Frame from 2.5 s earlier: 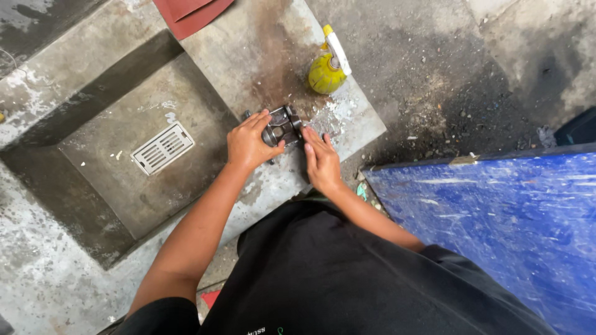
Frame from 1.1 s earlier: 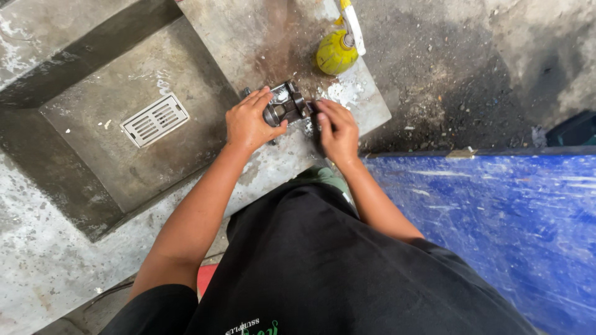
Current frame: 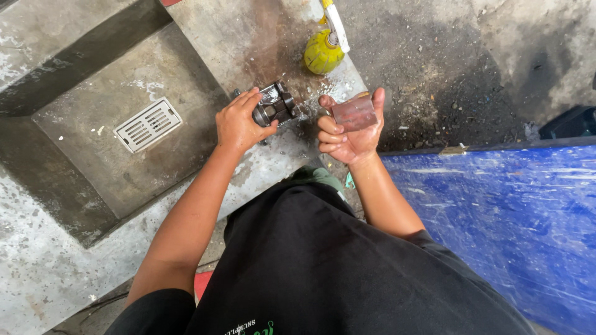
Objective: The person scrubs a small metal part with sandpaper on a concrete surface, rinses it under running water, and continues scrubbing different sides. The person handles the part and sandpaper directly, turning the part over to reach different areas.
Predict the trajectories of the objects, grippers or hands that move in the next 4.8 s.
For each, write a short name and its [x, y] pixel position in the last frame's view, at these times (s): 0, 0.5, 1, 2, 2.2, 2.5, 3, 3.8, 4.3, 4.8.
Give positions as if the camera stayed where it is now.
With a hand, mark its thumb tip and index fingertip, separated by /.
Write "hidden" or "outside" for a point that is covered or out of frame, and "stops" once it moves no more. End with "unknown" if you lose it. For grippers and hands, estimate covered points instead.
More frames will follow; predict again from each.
small reddish-brown sandpaper piece: [355, 114] [311, 108] [298, 113] [298, 110] hidden hidden hidden hidden hidden hidden
right hand: [385, 91]/[327, 106] [311, 107]/[318, 109] [299, 123]/[296, 106] [302, 118]/[297, 106] stops

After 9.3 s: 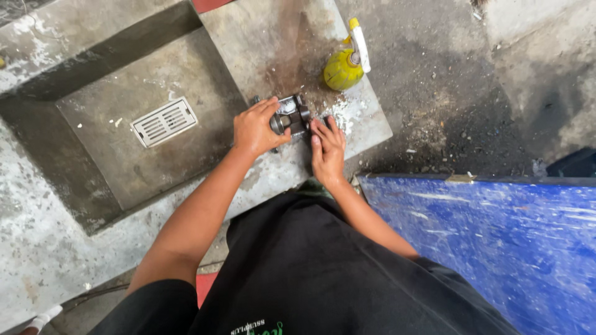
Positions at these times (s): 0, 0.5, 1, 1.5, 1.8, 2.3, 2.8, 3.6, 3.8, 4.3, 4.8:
small reddish-brown sandpaper piece: [313, 124] [314, 107] hidden hidden hidden hidden hidden hidden hidden hidden hidden
left hand: [287, 130]/[278, 106] [276, 132]/[279, 95] [278, 122]/[274, 104] [278, 122]/[274, 103] [278, 120]/[274, 102] [280, 117]/[273, 101] [281, 112]/[272, 99] [280, 111]/[271, 98] [281, 111]/[271, 98] [279, 112]/[270, 99] [276, 115]/[272, 100]
right hand: [315, 134]/[311, 122] [317, 113]/[314, 104] [308, 123]/[307, 107] [307, 116]/[304, 101] [311, 130]/[308, 117] [308, 121]/[307, 106] [308, 116]/[305, 103] [309, 110]/[306, 97] [307, 112]/[305, 98] [307, 116]/[304, 101] [312, 134]/[308, 121]

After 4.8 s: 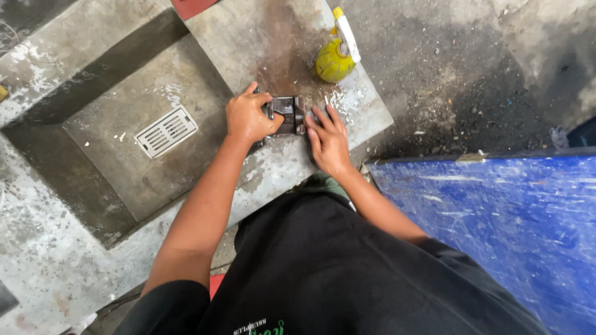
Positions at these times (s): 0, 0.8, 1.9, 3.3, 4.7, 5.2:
dark metal part: [284, 115] [265, 128] [265, 128] [265, 128] [285, 112] [287, 113]
small reddish-brown sandpaper piece: hidden [321, 107] [324, 109] [326, 117] [301, 115] [307, 130]
left hand: [275, 112]/[269, 98] [298, 109]/[294, 92] [308, 119]/[315, 113] [309, 111]/[309, 102] [285, 136]/[273, 96] [288, 135]/[275, 95]
right hand: [312, 128]/[308, 115] [336, 102]/[327, 100] [349, 95]/[346, 91] [333, 106]/[325, 98] [310, 129]/[308, 118] [303, 134]/[306, 122]

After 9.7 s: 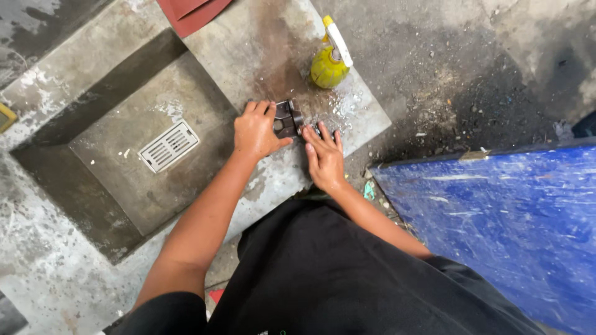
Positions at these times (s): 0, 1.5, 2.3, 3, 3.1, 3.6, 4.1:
right hand: [308, 138]/[303, 125] [307, 137]/[303, 124] [309, 144]/[303, 131] [302, 116]/[298, 99] [301, 114]/[297, 97] [302, 114]/[297, 96] [305, 124]/[300, 108]

